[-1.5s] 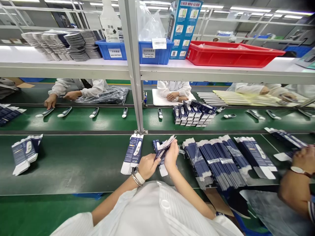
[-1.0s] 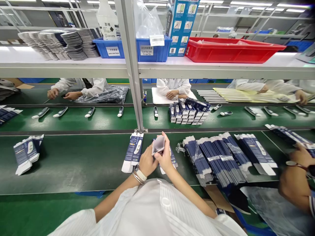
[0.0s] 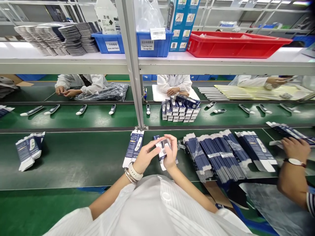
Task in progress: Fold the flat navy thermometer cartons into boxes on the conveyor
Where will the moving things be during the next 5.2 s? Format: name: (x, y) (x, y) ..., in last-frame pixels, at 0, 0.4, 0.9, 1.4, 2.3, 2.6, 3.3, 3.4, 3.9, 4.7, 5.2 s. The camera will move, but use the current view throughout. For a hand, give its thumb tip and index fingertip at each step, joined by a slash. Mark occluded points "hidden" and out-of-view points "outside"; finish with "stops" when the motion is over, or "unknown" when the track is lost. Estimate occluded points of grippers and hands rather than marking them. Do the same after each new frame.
navy thermometer carton: (163, 147) (163, 149) (166, 151) (163, 151) (157, 148) (156, 147) (157, 143) (157, 141) (159, 136) stops
navy thermometer carton: (157, 140) (157, 140) (157, 140) (157, 140) (157, 140) (157, 140) (164, 140) (164, 139) (165, 133) stops
navy thermometer carton: hidden hidden hidden hidden (169, 150) (170, 149) (171, 144) (171, 142) (171, 142) hidden hidden
navy thermometer carton: (134, 147) (134, 147) (134, 147) (134, 147) (134, 147) (134, 147) (134, 147) (134, 147) (133, 144) (160, 144) (166, 138)
left hand: (161, 147)/(163, 138) (160, 145)/(162, 138) (162, 152)/(162, 148) (163, 151)/(161, 145) unknown
right hand: (167, 145)/(165, 137) (164, 145)/(169, 135) (177, 145)/(169, 132) (174, 143)/(168, 131) (167, 147)/(172, 145) (168, 149)/(172, 146) (172, 147)/(174, 142) (172, 146)/(175, 141) (172, 145)/(176, 141) (160, 137)/(161, 138) (166, 137)/(168, 132)

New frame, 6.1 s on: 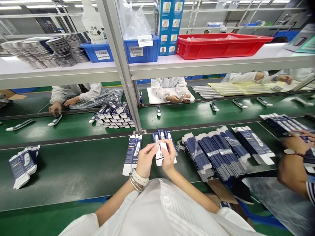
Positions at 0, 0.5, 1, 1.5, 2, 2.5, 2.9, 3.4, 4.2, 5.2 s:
navy thermometer carton: (162, 149) (162, 152) (160, 154) (159, 155) (160, 156) (159, 154) (157, 150) (159, 151) (161, 154) (168, 161)
left hand: (158, 147)/(159, 142) (160, 153)/(161, 149) (161, 153)/(161, 149) (157, 150)/(159, 149) (157, 151)/(159, 152) (155, 150)/(156, 148) (160, 158)/(154, 144) (162, 159)/(156, 145) (159, 155)/(157, 156) (159, 162)/(159, 163)
right hand: (163, 148)/(161, 143) (168, 148)/(159, 142) (170, 148)/(158, 146) (169, 147)/(157, 146) (171, 146)/(158, 147) (169, 146)/(156, 146) (165, 143)/(156, 142) (171, 141)/(156, 141) (166, 148)/(158, 146) (166, 143)/(158, 154)

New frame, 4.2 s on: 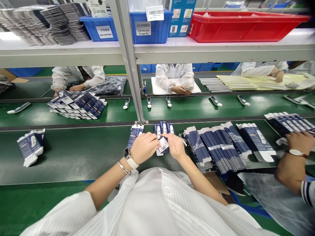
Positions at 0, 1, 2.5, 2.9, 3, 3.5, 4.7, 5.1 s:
navy thermometer carton: (163, 144) (169, 151) (168, 154) (169, 154) (169, 155) (168, 156) (169, 154) (168, 153)
left hand: (161, 145)/(159, 146) (160, 151)/(160, 153) (165, 149)/(164, 150) (164, 148)/(161, 150) (163, 149)/(160, 151) (159, 150)/(157, 155) (163, 150)/(169, 147) (161, 150)/(166, 141)
right hand: (169, 139)/(160, 136) (169, 134)/(160, 144) (163, 139)/(165, 151) (162, 139)/(165, 151) (162, 140)/(164, 152) (161, 141)/(160, 153) (166, 132)/(158, 145) (167, 132)/(157, 142)

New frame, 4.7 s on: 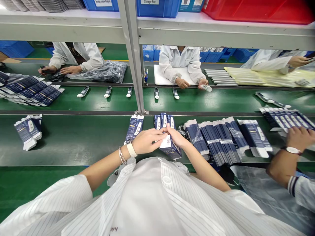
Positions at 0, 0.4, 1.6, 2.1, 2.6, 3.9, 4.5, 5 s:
navy thermometer carton: (171, 122) (171, 122) (171, 122) (173, 126) (173, 126) (179, 128) stops
navy thermometer carton: (169, 145) (169, 144) (162, 136) (153, 123) stops
navy thermometer carton: (134, 128) (134, 128) (134, 128) (134, 128) (135, 123) (165, 117) (176, 122) hidden
left hand: (163, 141)/(169, 138) (161, 141)/(167, 132) (160, 143)/(151, 127) (150, 124)/(149, 123) (140, 130)/(128, 124) (155, 130)/(150, 138) (160, 135)/(156, 122) (156, 129)/(158, 127)
right hand: (167, 123)/(158, 136) (168, 123)/(157, 133) (172, 120)/(160, 122) (168, 127)/(174, 124) (173, 128)/(176, 125) (162, 117)/(160, 121) (161, 122)/(165, 117) (163, 126)/(166, 117)

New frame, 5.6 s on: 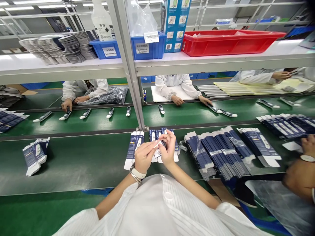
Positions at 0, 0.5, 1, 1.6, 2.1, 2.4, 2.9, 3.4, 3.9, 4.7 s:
navy thermometer carton: (176, 146) hidden hidden hidden hidden hidden hidden (173, 139) (173, 141) (179, 143)
navy thermometer carton: (159, 148) (160, 151) (160, 151) (159, 151) (160, 150) (158, 151) (160, 148) (159, 137) (147, 140) (151, 135)
left hand: (156, 148)/(159, 143) (160, 152)/(158, 145) (161, 151)/(160, 146) (161, 149)/(161, 144) (161, 152)/(161, 142) (160, 150)/(160, 145) (162, 159)/(154, 143) (159, 133)/(159, 135) (146, 138)/(145, 137) (143, 147)/(130, 142)
right hand: (162, 143)/(167, 132) (169, 141)/(168, 129) (171, 139)/(169, 129) (172, 137)/(170, 129) (174, 135)/(169, 129) (171, 137)/(168, 130) (173, 133)/(167, 133) (168, 139)/(167, 138) (173, 140)/(176, 137) (177, 145)/(178, 141)

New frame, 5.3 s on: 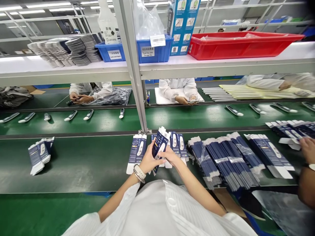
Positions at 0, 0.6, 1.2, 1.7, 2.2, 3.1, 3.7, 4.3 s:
navy thermometer carton: (160, 146) (165, 152) (168, 146) (169, 150) (168, 156) (167, 162) (167, 164) (165, 163)
left hand: (165, 161)/(155, 141) (159, 149)/(155, 160) (165, 156)/(160, 140) (161, 150)/(164, 142) (163, 151)/(165, 145) (167, 160)/(167, 151) (169, 159)/(167, 153) (168, 157)/(167, 153)
right hand: (157, 154)/(155, 142) (169, 140)/(166, 145) (166, 145)/(169, 136) (167, 149)/(167, 141) (169, 150)/(166, 143) (172, 154)/(162, 145) (172, 154)/(162, 149) (171, 150)/(162, 149)

